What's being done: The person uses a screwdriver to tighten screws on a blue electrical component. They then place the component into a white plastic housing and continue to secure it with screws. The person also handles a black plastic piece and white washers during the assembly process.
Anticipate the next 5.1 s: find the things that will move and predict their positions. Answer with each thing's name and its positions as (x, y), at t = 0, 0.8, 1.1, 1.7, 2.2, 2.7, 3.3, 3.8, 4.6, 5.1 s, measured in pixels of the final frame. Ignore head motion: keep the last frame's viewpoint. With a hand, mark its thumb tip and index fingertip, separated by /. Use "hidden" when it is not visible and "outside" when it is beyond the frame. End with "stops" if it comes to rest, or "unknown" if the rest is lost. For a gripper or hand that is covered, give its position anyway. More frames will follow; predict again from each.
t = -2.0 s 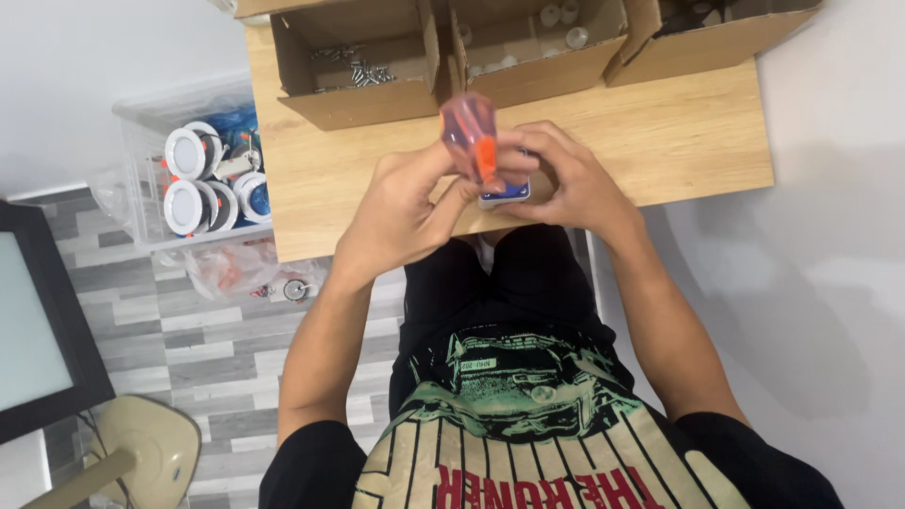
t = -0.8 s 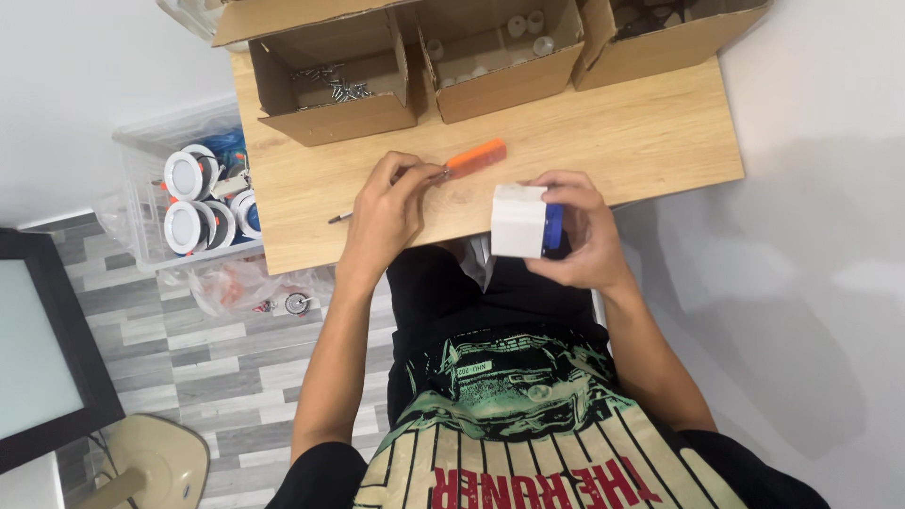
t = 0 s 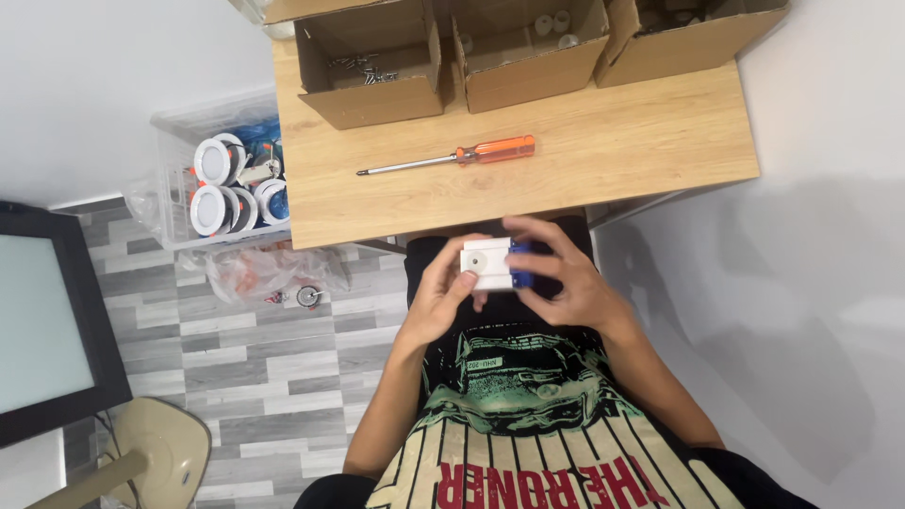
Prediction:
assembled white socket box with blue lid: (495, 264) (508, 272) (505, 264) (517, 261) (513, 260) (494, 271) (498, 269) (419, 301) (243, 212) hidden
left hand: (472, 276)/(487, 238) (477, 297)/(494, 233) (504, 303)/(487, 235) (511, 297)/(507, 228) (517, 291)/(504, 237) (490, 277)/(501, 238) (518, 307)/(492, 228) (398, 274)/(427, 274) (228, 207)/(229, 212) (202, 4)/outside
right hand: (510, 286)/(504, 255) (518, 294)/(514, 252) (514, 298)/(511, 234) (527, 290)/(528, 246) (522, 284)/(529, 230) (500, 289)/(491, 258) (497, 295)/(501, 244) (485, 286)/(482, 254) (534, 179)/(534, 175) (541, 172)/(538, 172)

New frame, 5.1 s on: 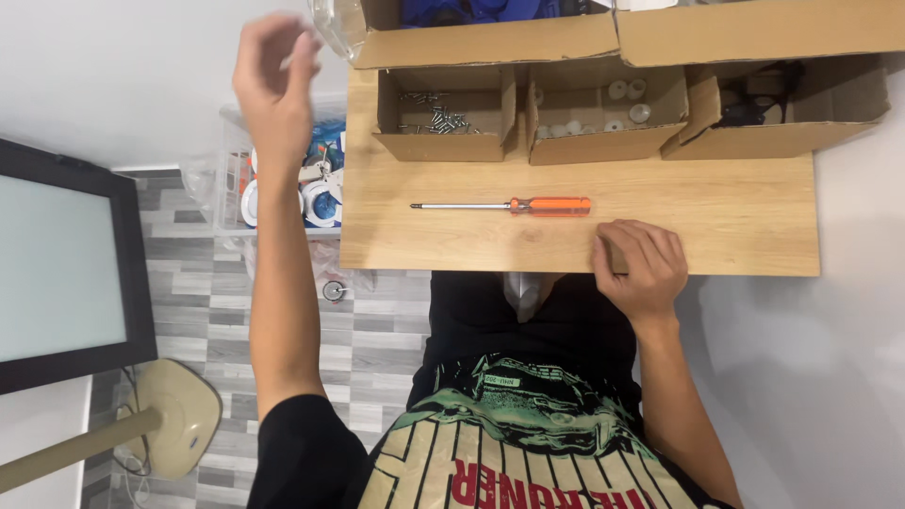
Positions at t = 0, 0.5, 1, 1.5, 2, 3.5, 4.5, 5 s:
blue socket component with black core: hidden hidden outside (538, 206) (565, 250) (557, 244) (553, 239) (555, 233)
black plastic gasket frame: hidden hidden hidden hidden hidden hidden (579, 265) (558, 238)
left hand: (311, 41)/(303, 32) outside outside (516, 229)/(514, 214) (553, 271)/(552, 259) (569, 273)/(553, 269) (552, 276)/(546, 259) (549, 242)/(553, 245)
right hand: (604, 232)/(600, 231) (603, 238)/(600, 237) (608, 239)/(606, 238) (626, 230)/(634, 217) (725, 116)/(747, 102) unknown

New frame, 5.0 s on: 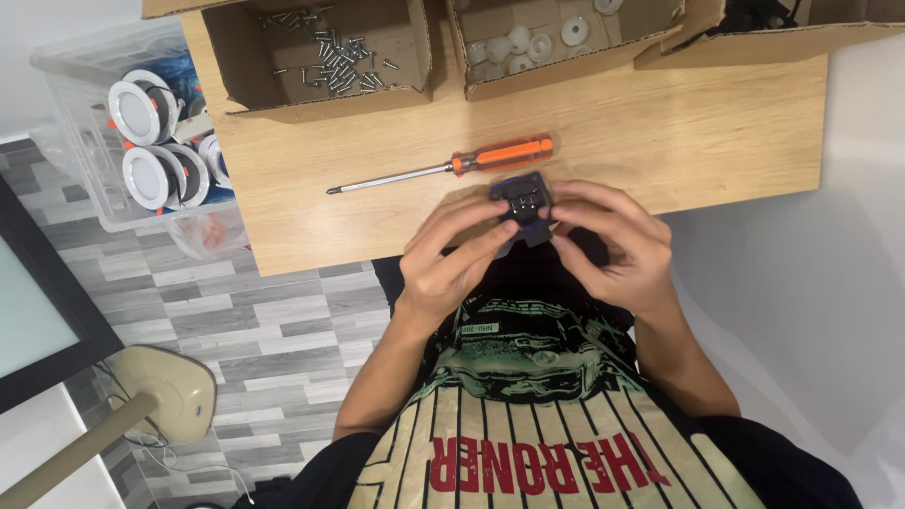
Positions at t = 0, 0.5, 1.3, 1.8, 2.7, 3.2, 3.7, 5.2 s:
blue socket component with black core: (522, 204) (522, 203) (523, 203) (524, 203) (525, 209) (521, 210) (519, 209) (484, 215)
black plastic gasket frame: (526, 209) (522, 205) (523, 200) (524, 202) (525, 211) (521, 212) (519, 211) (484, 217)
left hand: (516, 221)/(523, 227) (512, 214)/(519, 215) (517, 219)/(518, 211) (529, 225)/(519, 211) (513, 223)/(518, 233) (528, 243)/(502, 233) (528, 239)/(499, 222) (486, 236)/(478, 200)
right hand: (546, 231)/(551, 203) (547, 206)/(541, 204) (547, 199)/(538, 200) (542, 202)/(537, 203) (553, 211)/(541, 218) (550, 220)/(543, 222) (549, 183)/(538, 178) (600, 128)/(593, 90)

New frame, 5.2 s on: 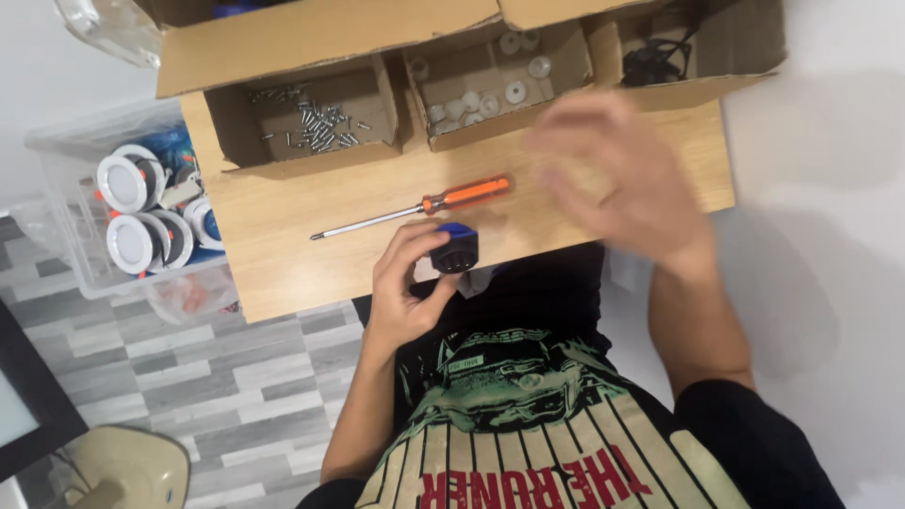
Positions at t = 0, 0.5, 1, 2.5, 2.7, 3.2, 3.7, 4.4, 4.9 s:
blue socket component with black core: (454, 247) (431, 249) (399, 258) (481, 249) stops
black plastic gasket frame: (454, 249) (431, 251) (399, 258) hidden hidden hidden hidden hidden hidden
white plastic housing: hidden hidden (640, 7) (498, 242) (498, 242) (496, 243) (494, 239) (488, 243) (487, 248)
left hand: (457, 267)/(447, 234) (445, 269)/(432, 220) (406, 284)/(395, 230) (503, 276)/(484, 232) (502, 274)/(484, 232) (505, 272)/(488, 232) (502, 273)/(493, 235) stops

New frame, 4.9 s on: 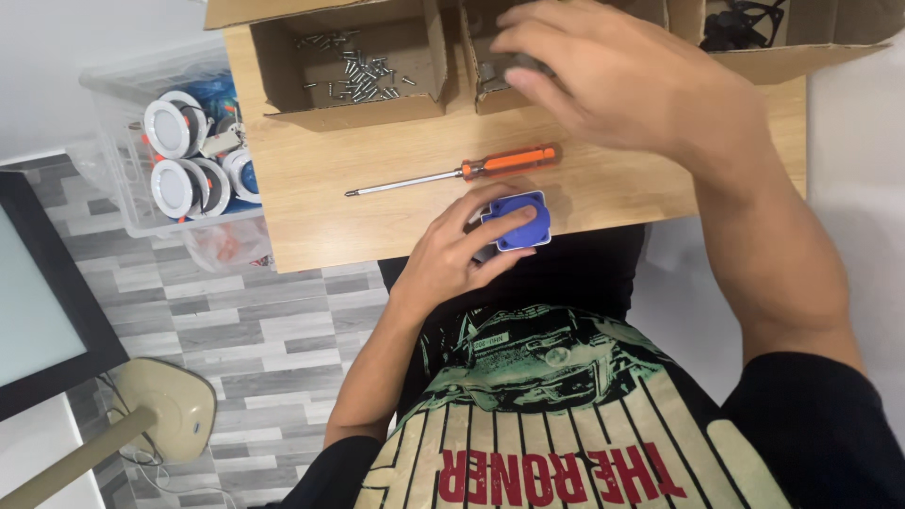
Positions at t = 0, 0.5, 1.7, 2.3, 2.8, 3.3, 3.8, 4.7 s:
blue socket component with black core: (519, 222) (516, 226) (519, 235) (520, 241) (515, 227) (518, 236) (521, 244) (518, 249)
white plastic washer: hidden hidden (590, 196) (579, 225) (564, 249) (554, 249) (560, 246) hidden
left hand: (530, 252)/(529, 212) (537, 261)/(527, 210) (559, 275)/(533, 208) (536, 278)/(538, 215) (548, 262)/(512, 200) (558, 269)/(506, 213) (563, 278)/(505, 226) (559, 284)/(501, 230)
right hand: (515, 73)/(503, 54) (480, 38)/(489, 34) (575, 205)/(575, 177) (583, 233)/(585, 208) (561, 260)/(567, 237) (550, 250)/(555, 237) (556, 255)/(560, 235) (552, 260)/(555, 256)

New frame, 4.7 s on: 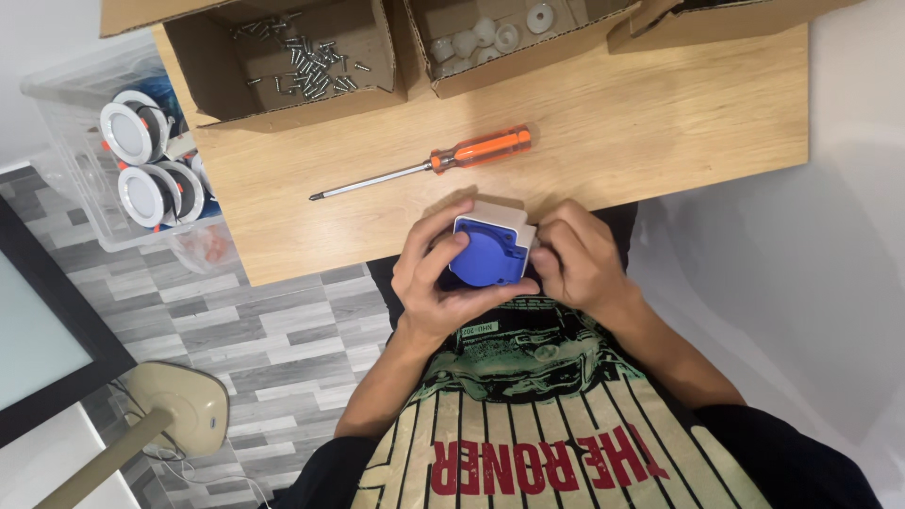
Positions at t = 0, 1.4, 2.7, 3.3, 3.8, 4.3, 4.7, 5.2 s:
orange-handled screwdriver: (421, 167) (447, 64) (499, 56) (594, 149) (615, 157) (623, 158) (645, 153) (716, 120)
blue socket component with black core: (489, 254) (480, 217) (478, 190) stops
white plastic housing: (496, 238) (480, 214) (476, 192) stops
small metal screw: hidden hidden (280, 75) (383, 179) (396, 189) (407, 199) (429, 207) (514, 172)
left hand: (538, 285)/(469, 235) (525, 250)/(464, 195) (415, 207)/(388, 164) (404, 187)/(373, 174) (402, 193)/(392, 188) (413, 200)/(406, 195) (435, 210)/(430, 207) (523, 228)/(480, 169)
right hand: (533, 254)/(537, 246) (561, 79)/(593, 36) (622, 53)/(661, 10) (721, 149)/(764, 105) (749, 150)/(785, 111) (753, 140)/(787, 103) (768, 123)/(835, 48) outside

